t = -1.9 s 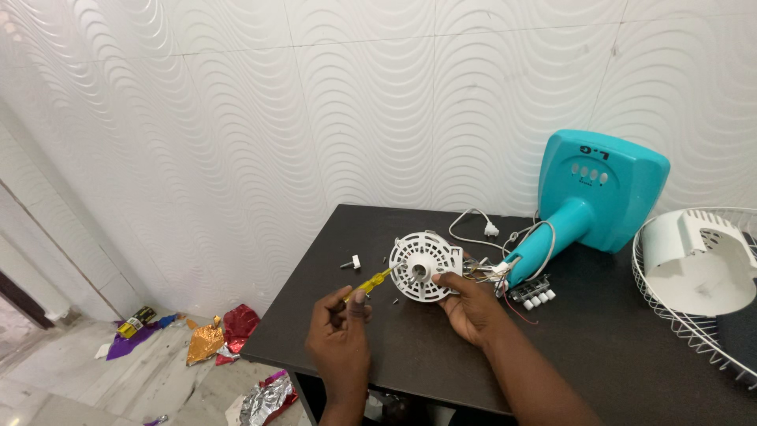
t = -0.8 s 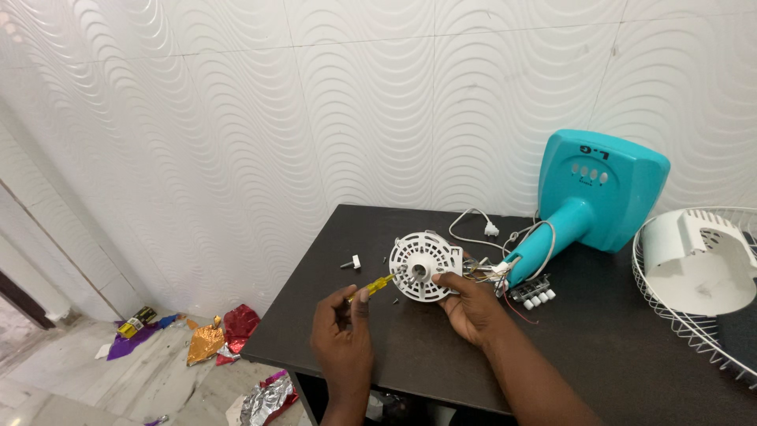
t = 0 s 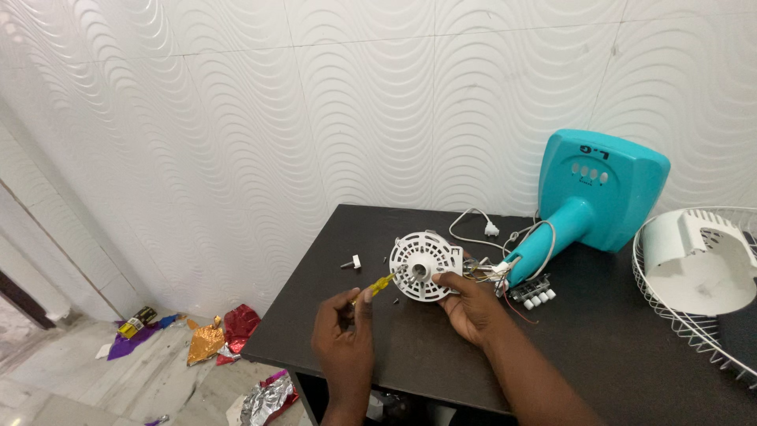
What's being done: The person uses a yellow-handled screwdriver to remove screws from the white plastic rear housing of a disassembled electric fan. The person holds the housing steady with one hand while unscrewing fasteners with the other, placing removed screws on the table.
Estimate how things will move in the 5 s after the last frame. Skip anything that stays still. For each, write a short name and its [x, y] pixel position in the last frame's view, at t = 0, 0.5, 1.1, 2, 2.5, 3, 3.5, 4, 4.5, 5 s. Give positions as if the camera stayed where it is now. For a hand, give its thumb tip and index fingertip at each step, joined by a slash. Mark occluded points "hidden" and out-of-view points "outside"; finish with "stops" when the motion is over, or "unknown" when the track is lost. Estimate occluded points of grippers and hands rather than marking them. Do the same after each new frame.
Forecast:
left hand: [367, 298]/[359, 297] [369, 296]/[363, 300] [367, 306]/[358, 276] [371, 304]/[366, 281] [360, 303]/[357, 283] [371, 301]/[362, 287] [362, 307]/[360, 278] [362, 301]/[352, 297] [370, 299]/[358, 299] [372, 299]/[359, 298]

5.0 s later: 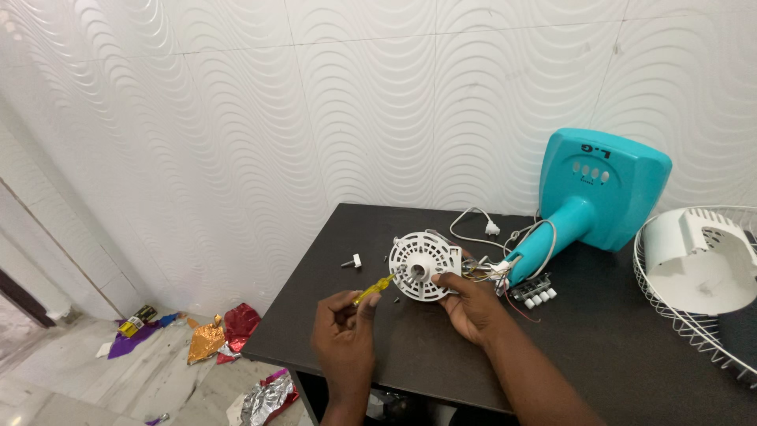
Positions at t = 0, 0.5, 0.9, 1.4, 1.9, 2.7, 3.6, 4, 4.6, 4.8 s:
left hand: [373, 298]/[360, 297] [370, 299]/[357, 294] [376, 301]/[361, 295] [374, 302]/[362, 291] [362, 314]/[370, 287] [361, 314]/[357, 272] [364, 293]/[352, 287] [375, 298]/[360, 288] [367, 300]/[365, 283] [362, 300]/[361, 279]

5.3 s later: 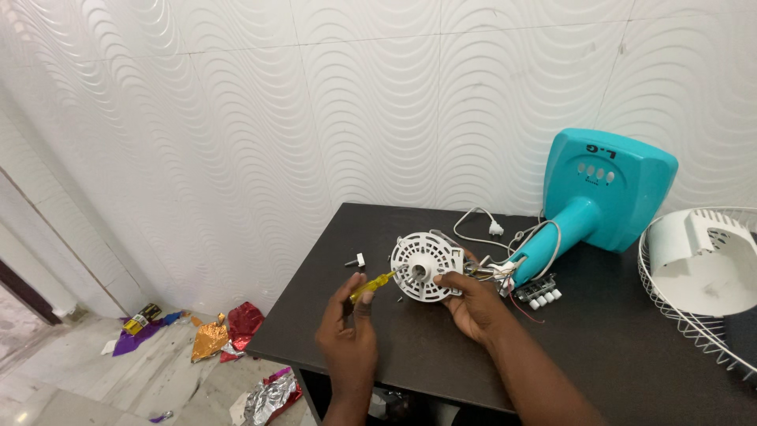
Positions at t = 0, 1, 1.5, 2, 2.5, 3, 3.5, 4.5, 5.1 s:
left hand: [369, 293]/[359, 277] [375, 295]/[364, 293] [375, 294]/[365, 293] [380, 297]/[369, 291] [376, 298]/[367, 290] [374, 301]/[370, 287] [369, 307]/[371, 282] [370, 291]/[364, 288] [371, 294]/[363, 285]

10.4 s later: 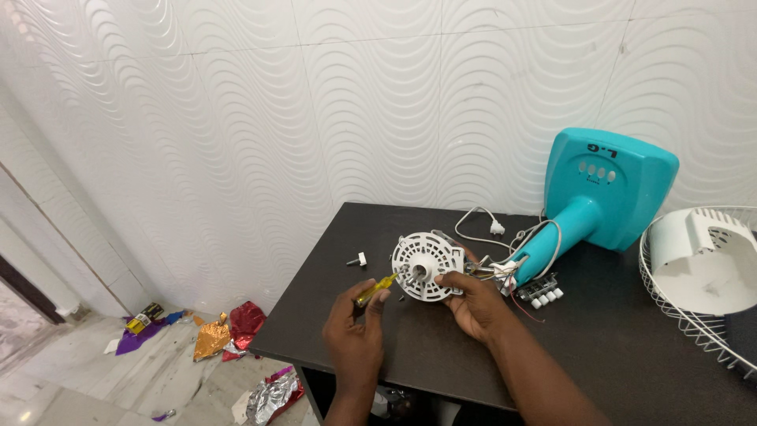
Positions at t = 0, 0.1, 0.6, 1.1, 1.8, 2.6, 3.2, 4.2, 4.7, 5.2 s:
yellow-handled screwdriver: [381, 285] [381, 285] [378, 287] [380, 282] [348, 283] [326, 274] [332, 267] [305, 266] [300, 267] [310, 263]
white round fan motor housing: [426, 266] [426, 267] [424, 268] [427, 265] [423, 265] [439, 260] [444, 257] stops
left hand: [384, 295]/[374, 284] [383, 294]/[372, 284] [377, 295]/[371, 287] [372, 289]/[369, 284] [350, 282]/[340, 281] [312, 281]/[332, 283] [367, 286]/[335, 286] [329, 275]/[323, 280] [314, 261]/[321, 271] [321, 262]/[329, 279]
right hand: [439, 280]/[448, 245] [440, 280]/[450, 245] [440, 282]/[449, 245] [443, 280]/[453, 246] [436, 271]/[443, 248] [453, 258]/[448, 250] [459, 254]/[456, 246] [457, 254]/[455, 246] [458, 253]/[457, 246] [462, 250]/[459, 243]

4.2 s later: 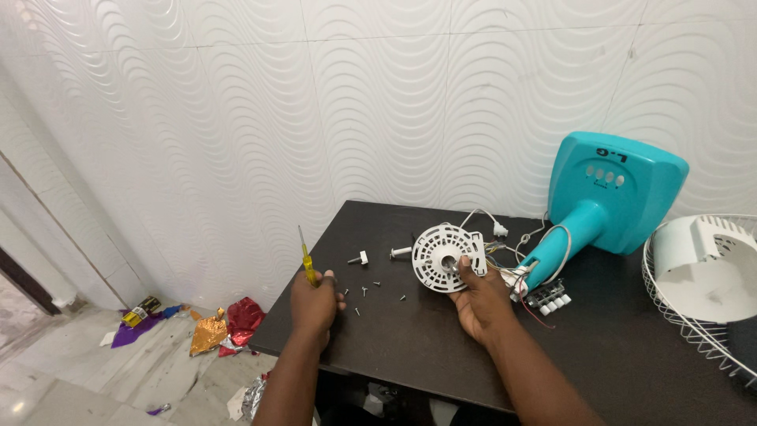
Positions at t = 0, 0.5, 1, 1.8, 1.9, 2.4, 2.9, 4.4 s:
yellow-handled screwdriver: [307, 263] [303, 263] [313, 260] [375, 250] [380, 250] [394, 251] [395, 246] [397, 254]
left hand: [331, 272]/[325, 277] [317, 258]/[323, 268] [324, 259]/[332, 276] [369, 258]/[363, 253] [375, 259]/[367, 251] [390, 259]/[383, 248] [384, 256]/[380, 252] [404, 260]/[400, 258]
right hand: [461, 256]/[459, 247] [463, 255]/[461, 248] [467, 252]/[463, 245] [469, 255]/[470, 245] [471, 255]/[473, 247] [475, 255]/[478, 246] [476, 256]/[479, 247] [461, 259]/[466, 250]

